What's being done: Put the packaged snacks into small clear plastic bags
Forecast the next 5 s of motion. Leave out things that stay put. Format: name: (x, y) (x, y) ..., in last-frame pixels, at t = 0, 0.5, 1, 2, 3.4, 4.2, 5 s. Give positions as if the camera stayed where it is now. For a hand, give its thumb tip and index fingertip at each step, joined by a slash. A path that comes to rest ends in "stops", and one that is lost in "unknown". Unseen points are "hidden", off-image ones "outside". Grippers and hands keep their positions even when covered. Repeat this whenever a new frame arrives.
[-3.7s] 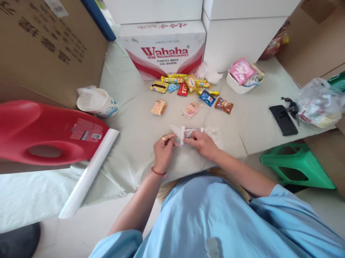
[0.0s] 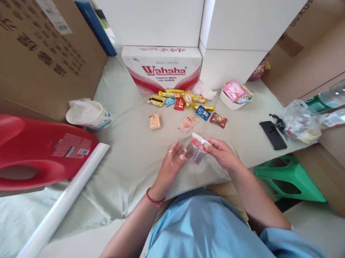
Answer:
dark snack in red and clear packet: (197, 149) hidden hidden hidden (230, 115) stops
clear plastic bag: (197, 149) hidden hidden hidden (230, 115) stops
clear plastic bag: hidden hidden hidden (206, 105) (202, 138) (199, 134) (199, 136)
left hand: (184, 155)/(182, 147) (204, 144)/(202, 140) (201, 144)/(202, 143) (197, 139)/(197, 139) (197, 141)/(198, 144) (196, 139)/(197, 142) (196, 138)/(197, 144)

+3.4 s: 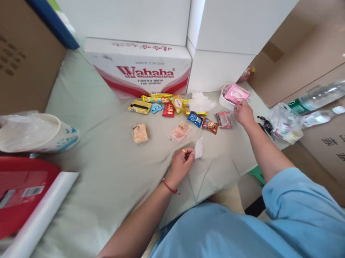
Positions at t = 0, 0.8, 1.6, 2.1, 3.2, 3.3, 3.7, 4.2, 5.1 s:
clear plastic bag: (198, 148) (195, 145) (195, 147) (192, 140) (193, 148) (196, 150) (197, 151) (194, 153) (200, 154)
left hand: (193, 152)/(194, 155) (192, 150)/(193, 154) (192, 150)/(193, 156) (185, 144)/(185, 143) (189, 149)/(190, 153) (186, 147)/(184, 150) (185, 144)/(179, 145) (183, 141)/(183, 150) (188, 144)/(185, 143)

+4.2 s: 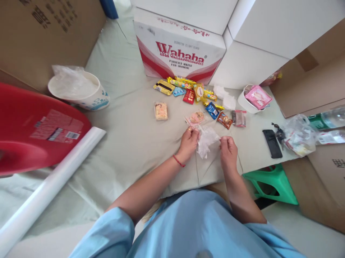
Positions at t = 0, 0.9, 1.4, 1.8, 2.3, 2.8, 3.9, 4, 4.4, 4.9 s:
clear plastic bag: (206, 140) (213, 142) (219, 140) (208, 137) (213, 133) (210, 134) (206, 127) (206, 126) (208, 132) (214, 140)
left hand: (199, 127)/(197, 135) (205, 130)/(200, 129) (199, 133)/(198, 132) (199, 130)/(196, 128) (204, 129)/(199, 124) (193, 121)/(188, 126) (198, 123)/(192, 129) (198, 123)/(192, 128) (191, 118)/(186, 123) (211, 141)/(212, 121)
right hand: (224, 137)/(219, 142) (230, 142)/(230, 143) (244, 142)/(244, 141) (231, 142)/(232, 142) (231, 141)/(232, 142) (228, 147)/(229, 142) (210, 130)/(210, 137) (212, 130)/(214, 136) (225, 141)/(227, 144) (223, 146)/(226, 150)

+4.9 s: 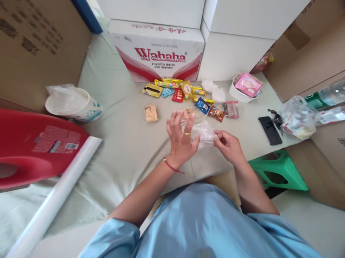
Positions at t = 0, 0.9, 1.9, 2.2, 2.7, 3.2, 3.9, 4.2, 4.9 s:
clear plastic bag: (204, 134) (210, 148) (201, 154) (201, 149) (202, 148) (197, 143) (192, 144) stops
left hand: (198, 135)/(195, 116) (200, 148)/(197, 155) (211, 191)/(210, 202) (206, 154)/(200, 160) (189, 159)/(181, 158) (184, 155)/(181, 160) (160, 147)/(165, 151) (160, 148)/(163, 148) (167, 149)/(166, 148)
right hand: (213, 139)/(216, 143) (229, 144)/(229, 146) (222, 143)/(226, 146) (220, 150)/(223, 153) (229, 149)/(232, 150) (221, 143)/(211, 145) (219, 155)/(219, 156) (225, 150)/(225, 152) (225, 145)/(229, 141)

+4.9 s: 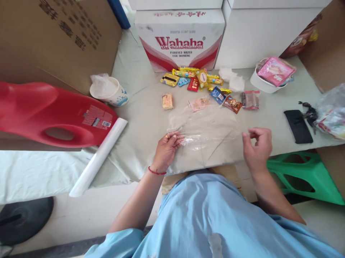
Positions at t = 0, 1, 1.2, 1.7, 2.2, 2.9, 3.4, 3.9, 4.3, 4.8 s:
clear plastic bag: (204, 133) (202, 123) (201, 127) (205, 134) (202, 139) (206, 138) (201, 132) (202, 124) (204, 130) (202, 126)
left hand: (179, 134)/(178, 133) (176, 123)/(178, 126) (174, 121)/(176, 124) (178, 116)/(174, 115) (175, 112)/(177, 117) (179, 120)/(180, 124) (177, 127)/(182, 125) (178, 129)/(182, 127) (178, 133)/(182, 132) (176, 132)/(179, 136)
right hand: (237, 135)/(242, 132) (193, 138)/(189, 135) (194, 147)/(191, 148) (189, 161)/(187, 163) (200, 135)/(195, 135) (179, 100)/(181, 103) (199, 128)/(199, 131) (198, 136)/(196, 137) (190, 151)/(189, 152) (191, 142)/(190, 143)

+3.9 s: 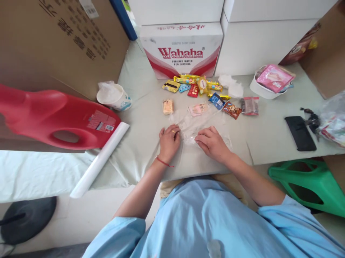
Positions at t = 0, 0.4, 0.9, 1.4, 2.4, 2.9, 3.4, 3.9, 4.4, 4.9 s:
clear plastic bag: (202, 129) (204, 134) (202, 130) (200, 138) (204, 150) stops
blue snack packet: (217, 101) (217, 101) (217, 101) (217, 101) (217, 101) (217, 101) (220, 106) (188, 143) stops
brown snack packet: (232, 110) (232, 110) (232, 110) (232, 110) (231, 108) (225, 98) (227, 97) (200, 127) (191, 141) (191, 140)
left hand: (177, 133)/(182, 131) (177, 137)/(181, 136) (175, 136)/(178, 140) (173, 133)/(176, 131) (182, 140)/(180, 128) (180, 147)/(179, 135) (182, 146)/(180, 133) stops
right hand: (197, 141)/(194, 142) (188, 155)/(187, 157) (189, 147)/(188, 148) (173, 168)/(173, 167) (233, 122)/(232, 114) (222, 105)/(227, 97) (219, 106)/(221, 104) (195, 133)/(196, 128) (191, 148)/(191, 132) (194, 135)/(192, 134)

